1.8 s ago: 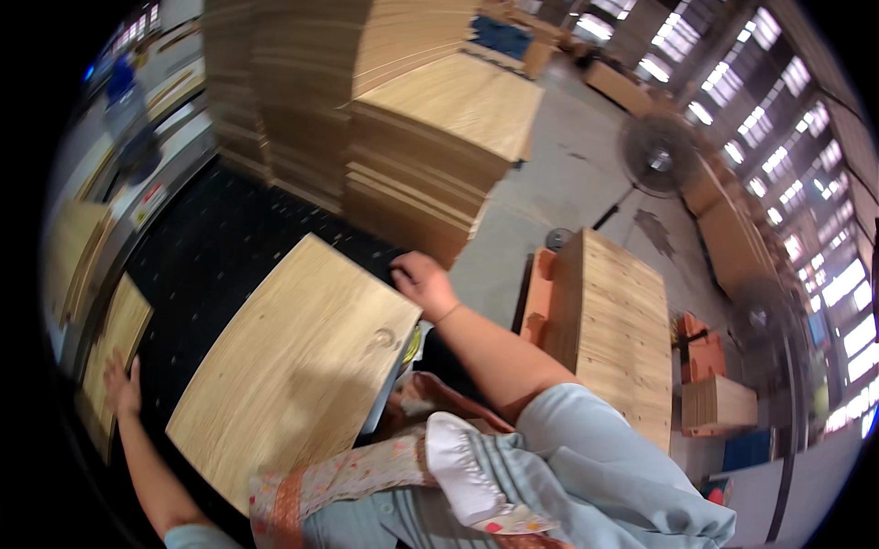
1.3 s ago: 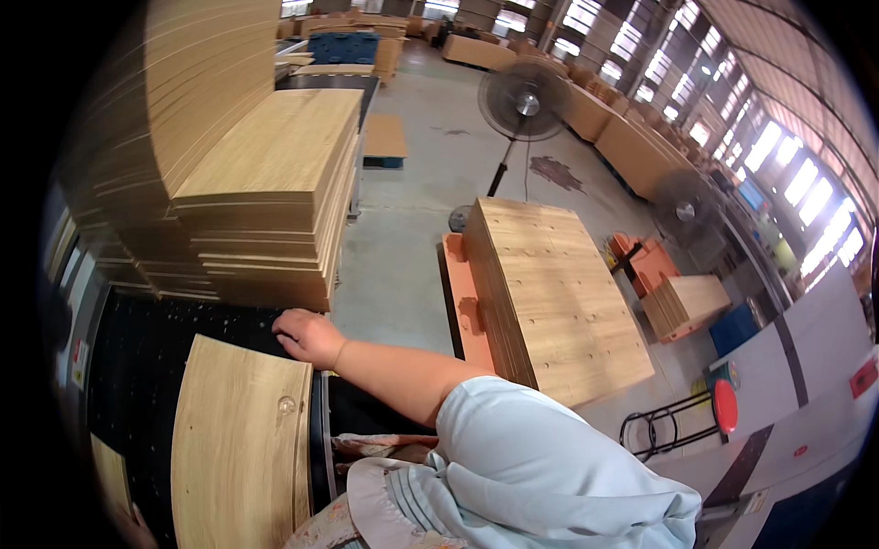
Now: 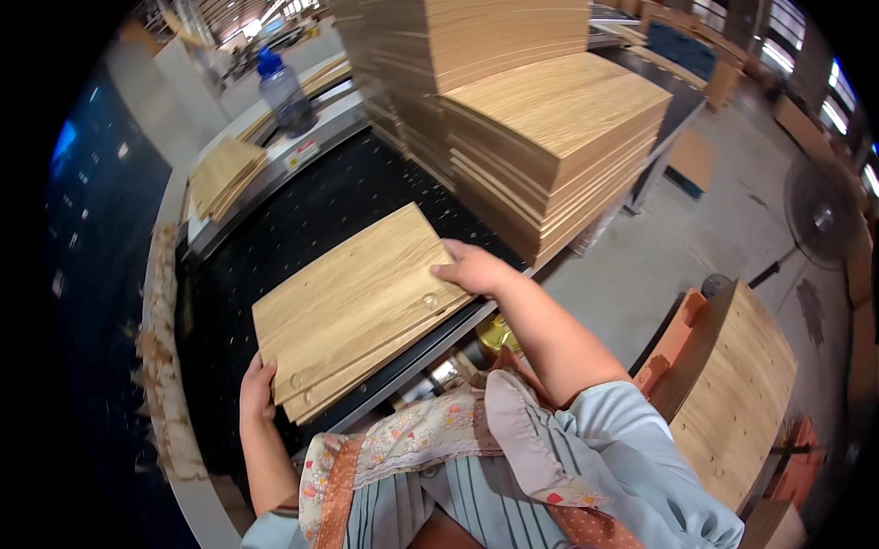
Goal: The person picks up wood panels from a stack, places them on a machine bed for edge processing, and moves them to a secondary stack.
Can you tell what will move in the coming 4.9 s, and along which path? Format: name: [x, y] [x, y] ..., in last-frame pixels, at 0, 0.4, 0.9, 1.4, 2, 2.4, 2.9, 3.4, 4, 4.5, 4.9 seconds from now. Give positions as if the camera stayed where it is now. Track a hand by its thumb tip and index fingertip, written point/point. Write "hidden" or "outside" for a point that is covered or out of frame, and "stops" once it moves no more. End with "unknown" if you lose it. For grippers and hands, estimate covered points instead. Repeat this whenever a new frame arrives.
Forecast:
bundle of drilled wood panels: [357, 307] [392, 339] [371, 325] [328, 291] [322, 302] [331, 304] [521, 351] [677, 390] [661, 409] [660, 407] [668, 414]
left hand: [275, 362]/[274, 343] [286, 383]/[287, 358] [251, 354]/[256, 333] [225, 368]/[206, 328] [249, 383]/[242, 354] [264, 383]/[254, 347] [388, 409]/[369, 348] [653, 348]/[645, 340] [665, 356]/[655, 364] [673, 357]/[660, 361] [713, 400]/[708, 393]
right hand: [430, 269]/[427, 251] [478, 330]/[482, 302] [448, 318]/[445, 278] [411, 288]/[402, 217] [414, 293]/[411, 237] [423, 300]/[429, 249] [644, 393]/[652, 322] [724, 436]/[718, 428] [698, 445]/[678, 471] [690, 449]/[673, 461] [649, 436]/[634, 425]

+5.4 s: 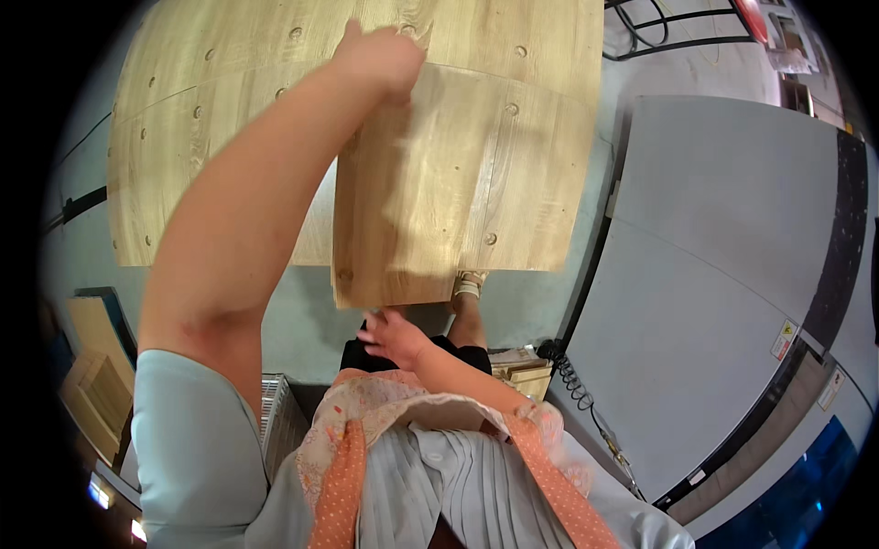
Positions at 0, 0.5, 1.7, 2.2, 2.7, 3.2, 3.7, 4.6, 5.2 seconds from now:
left hand: [405, 105]/[412, 66] [346, 366]/[331, 345] outside/[484, 546] outside outside outside outside [603, 529]/[590, 520] outside/[422, 544]
right hand: [370, 335]/[365, 319] [498, 350]/[496, 330] [492, 545]/outside outside outside outside outside outside outside

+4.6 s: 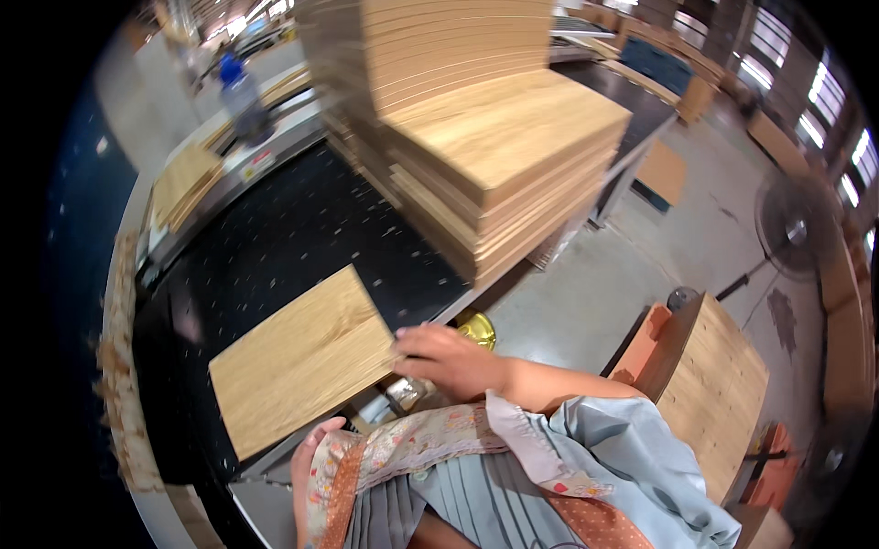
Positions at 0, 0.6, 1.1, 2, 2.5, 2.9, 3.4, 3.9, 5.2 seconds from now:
small drilled wood panel: [589, 100] [589, 100] [589, 100] [631, 110] [630, 117] [572, 66] [518, 47] [479, 42] hidden
left hand: [312, 431]/[341, 426] [564, 305]/[567, 305] [621, 227]/[622, 226] [604, 164]/[601, 160] [608, 161]/[605, 155] [599, 166]/[598, 159] [598, 173]/[595, 163] [597, 176]/[594, 167] [568, 407]/[552, 391]
right hand: [434, 369]/[400, 357] [622, 303]/[614, 292] [642, 189]/[638, 180] [655, 146]/[651, 137] [660, 153]/[646, 152] [593, 90]/[580, 86] [524, 54]/[519, 54] [503, 40]/[490, 47] [627, 312]/[602, 330]

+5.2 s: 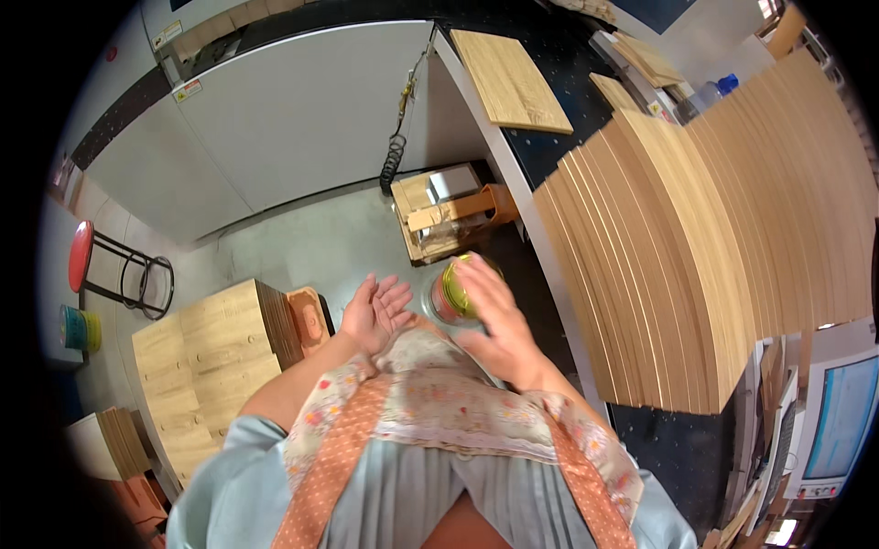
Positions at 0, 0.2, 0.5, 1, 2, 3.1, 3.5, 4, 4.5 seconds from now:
oak panel with hinge holes: [615, 95] [615, 95] [615, 95] [615, 95] [633, 133] [522, 90] [514, 101] stops
plain oak panel: [508, 82] [508, 82] [508, 82] [517, 67] [533, 87] [610, 61] [603, 65] [582, 50] [588, 92]
left hand: [376, 278]/[401, 277] [351, 228]/[382, 212] [298, 140]/[337, 131] [449, 15]/[464, 19] [589, 99]/[598, 98] [453, 56]/[467, 57] [469, 41]/[481, 41] [552, 24]/[557, 31] [559, 40]/[560, 45]
right hand: [455, 338]/[454, 281] [334, 267]/[324, 234] [311, 123]/[312, 111] [464, 86]/[472, 56] [487, 121]/[515, 114] [655, 78]/[659, 83] [650, 77]/[655, 82] [631, 74]/[638, 77] [571, 144]/[575, 142]

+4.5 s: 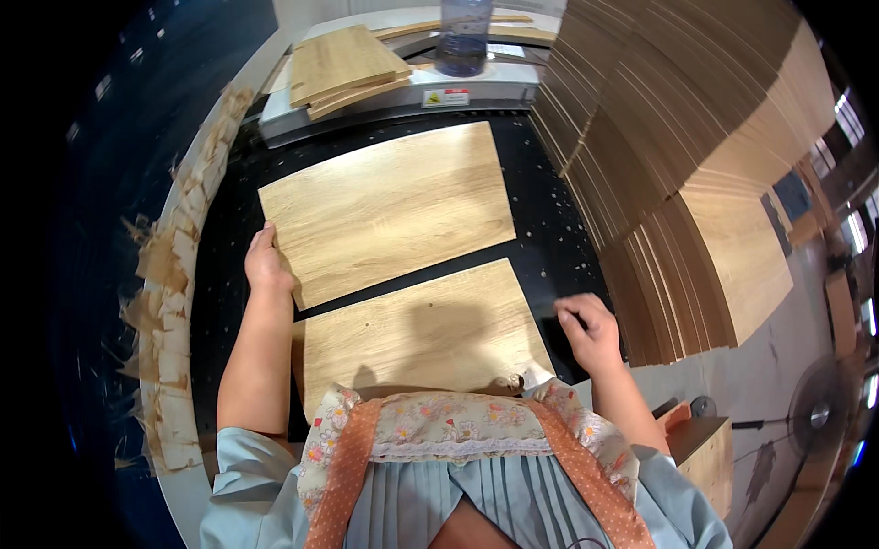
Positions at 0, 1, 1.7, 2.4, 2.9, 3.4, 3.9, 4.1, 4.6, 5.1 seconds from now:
oak panel with hinge holes: [419, 340] [419, 340] [419, 340] [419, 340] [419, 340] [419, 340] [422, 336] [437, 341] [437, 352] [432, 355]
plain oak panel: [391, 210] [356, 195] [332, 181] [314, 171] [313, 166] [311, 164] [297, 208] [297, 208] hidden hidden
left hand: [268, 221]/[278, 222] [400, 239]/[397, 202] unknown
right hand: [565, 312]/[563, 305] [588, 352]/[586, 343] [592, 352]/[591, 340] [590, 339]/[596, 322] [586, 339]/[592, 324] [581, 336]/[589, 321] [570, 337]/[576, 321] [569, 336]/[573, 319] stops

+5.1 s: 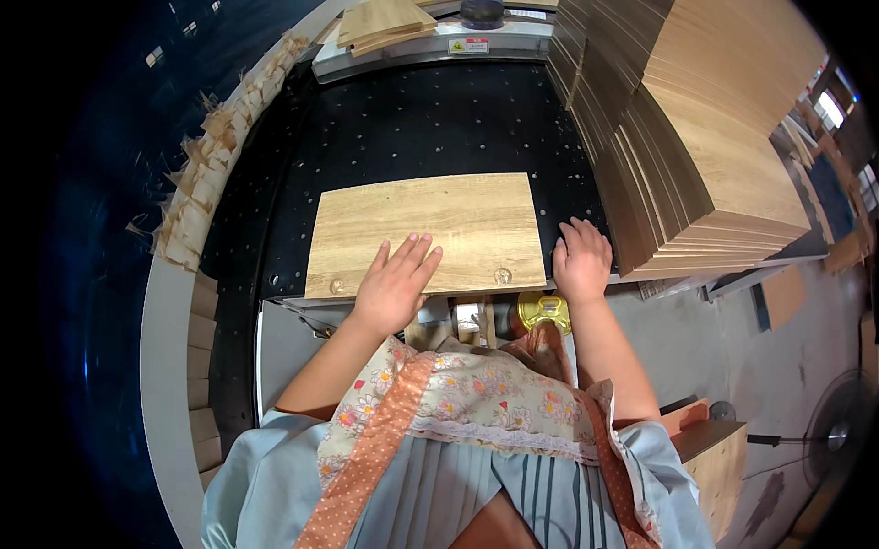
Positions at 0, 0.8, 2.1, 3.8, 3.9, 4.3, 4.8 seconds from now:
oak panel with hinge holes: [423, 235] [416, 247] [381, 221] [459, 215] stops
left hand: [419, 296]/[438, 251] [410, 332]/[421, 300] [348, 285]/[363, 246] [392, 270]/[421, 238] stops

